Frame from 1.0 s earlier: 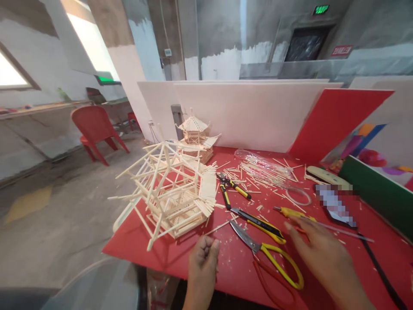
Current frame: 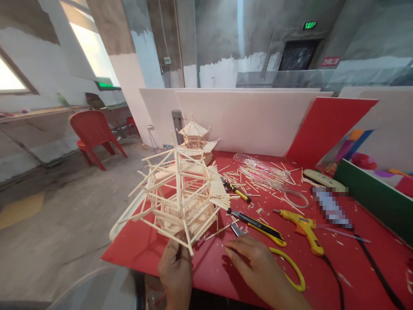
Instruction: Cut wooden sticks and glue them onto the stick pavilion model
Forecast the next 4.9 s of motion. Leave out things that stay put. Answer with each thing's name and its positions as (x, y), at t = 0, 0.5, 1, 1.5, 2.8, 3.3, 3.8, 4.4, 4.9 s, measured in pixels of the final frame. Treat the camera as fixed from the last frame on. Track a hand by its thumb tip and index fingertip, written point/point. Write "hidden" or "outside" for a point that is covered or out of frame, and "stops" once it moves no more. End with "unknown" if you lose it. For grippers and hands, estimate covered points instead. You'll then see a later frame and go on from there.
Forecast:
large wooden stick pavilion frame: (182, 198) (184, 188) stops
scissors with red and yellow handles: (244, 238) (244, 238) (244, 238) (252, 250) (275, 253) (278, 251) (278, 252) (284, 255) (280, 258)
thin wooden stick: (218, 232) (218, 232) (216, 234) (222, 236) (244, 234) (245, 235) (248, 236) (250, 234) (246, 239)
left hand: (185, 240)/(186, 237) (213, 251)/(216, 246) (212, 242)/(214, 233) (213, 251)/(217, 254) (248, 239)/(251, 248) (248, 239)/(249, 253) (253, 240)/(254, 248) (252, 239)/(255, 247) (249, 242)/(251, 243)
right hand: (230, 250)/(222, 248) (231, 235)/(228, 239) (221, 227)/(224, 227) (253, 250)/(248, 251) (271, 279)/(261, 249) (272, 274)/(263, 253) (272, 274)/(267, 268) (276, 273)/(270, 260) (274, 281)/(266, 261)

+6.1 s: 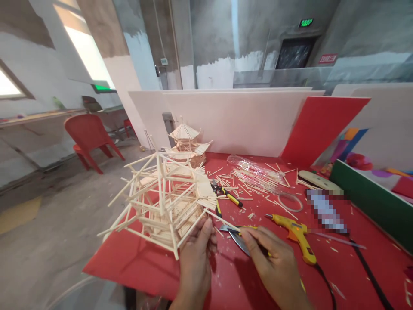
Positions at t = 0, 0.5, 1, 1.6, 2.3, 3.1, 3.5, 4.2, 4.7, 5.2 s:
thin wooden stick: (223, 221) (215, 213) (213, 212) (212, 210) (210, 210) stops
left hand: (213, 221)/(210, 224) (210, 212)/(209, 215) (207, 207)/(206, 214) (209, 208)/(207, 213) (208, 208)/(207, 218) (208, 208)/(208, 217) (207, 208)/(207, 216) (207, 209)/(209, 211) stops
right hand: (247, 238)/(240, 237) (234, 225)/(231, 223) (231, 223)/(227, 221) (224, 215)/(223, 215) (221, 216)/(218, 216) stops

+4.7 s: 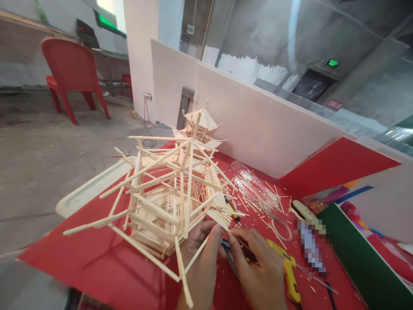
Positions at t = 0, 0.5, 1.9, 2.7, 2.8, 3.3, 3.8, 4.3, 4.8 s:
large wooden stick pavilion frame: (173, 200) (172, 198) (183, 190) stops
scissors with red and yellow handles: (231, 261) (231, 261) (231, 261) (218, 262) (220, 267) (220, 270) (235, 286) (222, 290) (216, 283)
thin wooden stick: (221, 226) (221, 224) (241, 251) (257, 281) (250, 262) (236, 244) (242, 243) (254, 246) (274, 269)
left hand: (223, 226)/(222, 229) (223, 226)/(222, 229) (243, 282)/(254, 280) (247, 285)/(252, 294) (236, 275)/(236, 281) (231, 262)/(221, 260) (238, 264)/(226, 262) (255, 272)/(241, 263) (260, 289)/(260, 291)
right hand: (234, 239)/(230, 237) (234, 237)/(230, 236) (258, 266)/(257, 270) (275, 296)/(269, 278) (285, 289)/(279, 271) outside/(257, 283) outside/(272, 293) outside/(262, 298) outside/(261, 289)

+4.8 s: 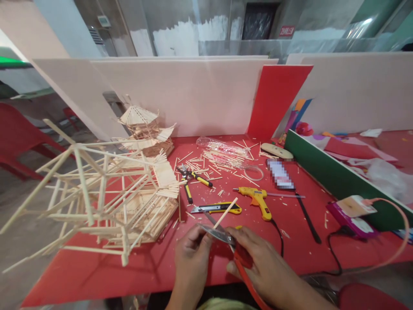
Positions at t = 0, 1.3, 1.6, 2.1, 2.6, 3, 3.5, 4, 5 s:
scissors with red and yellow handles: (231, 242) (231, 243) (230, 247) (228, 246) (234, 252) (226, 227) (234, 240) (225, 247) (225, 246)
thin wooden stick: (225, 214) (223, 214) (224, 219) (219, 216) (215, 220) (200, 229) (194, 231) (197, 239) (197, 242)
left hand: (214, 233)/(216, 234) (210, 234)/(216, 247) (214, 238)/(214, 262) (211, 236)/(215, 248) (206, 237)/(211, 248) (202, 230)/(207, 235) (198, 229)/(197, 233) (201, 237)/(201, 238) (201, 237)/(204, 247)
right hand: (229, 265)/(223, 232) (237, 260)/(220, 241) (234, 264)/(219, 244) (237, 269)/(218, 240) (237, 275)/(225, 263) (231, 243)/(218, 239) (236, 255)/(227, 234) (222, 272)/(220, 246) (223, 276)/(221, 243)

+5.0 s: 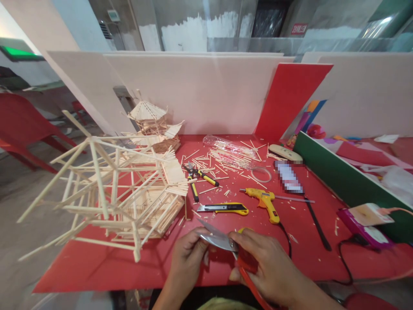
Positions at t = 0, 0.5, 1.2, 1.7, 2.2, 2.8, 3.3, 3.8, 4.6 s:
large wooden stick pavilion frame: (125, 189) (125, 189) (116, 199) (117, 200) (120, 197) (110, 196) (109, 198) (103, 203) (102, 203)
scissors with red and yellow handles: (233, 246) (229, 239) (224, 238) stops
yellow hot glue gun: (265, 198) (265, 198) (265, 198) (265, 198) (265, 198) (265, 198) (265, 196) (269, 184) (189, 184)
thin wooden stick: (206, 240) (201, 228) (184, 203) (173, 198) (176, 198) (160, 212) (162, 207) (160, 213) (158, 214)
left hand: (212, 236)/(213, 245) (202, 229)/(206, 228) (174, 214)/(177, 215) (172, 197)/(171, 205) (175, 193)/(173, 201) (162, 207)/(157, 213) (167, 204)/(160, 210) (160, 209)/(159, 215) (158, 211)/(160, 216)
right hand: (231, 276)/(229, 242) (239, 250)/(231, 229) (200, 209)/(194, 206) (185, 204)/(179, 201) (190, 201)/(186, 193) (194, 211)/(187, 200) (267, 202)/(268, 198) (261, 201)/(264, 201) (191, 198)/(199, 191)

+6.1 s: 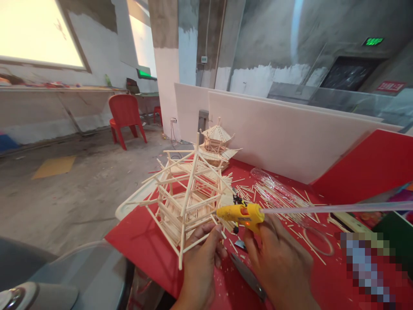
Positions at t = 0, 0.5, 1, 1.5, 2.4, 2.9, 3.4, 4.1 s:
yellow hot glue gun: (248, 214) (249, 215) (267, 231) (269, 232) (341, 246) (383, 295) stops
right hand: (252, 227)/(255, 216) (251, 226)/(257, 218) (265, 244)/(273, 236) (270, 245)/(272, 239) (318, 254)/(332, 269) unknown

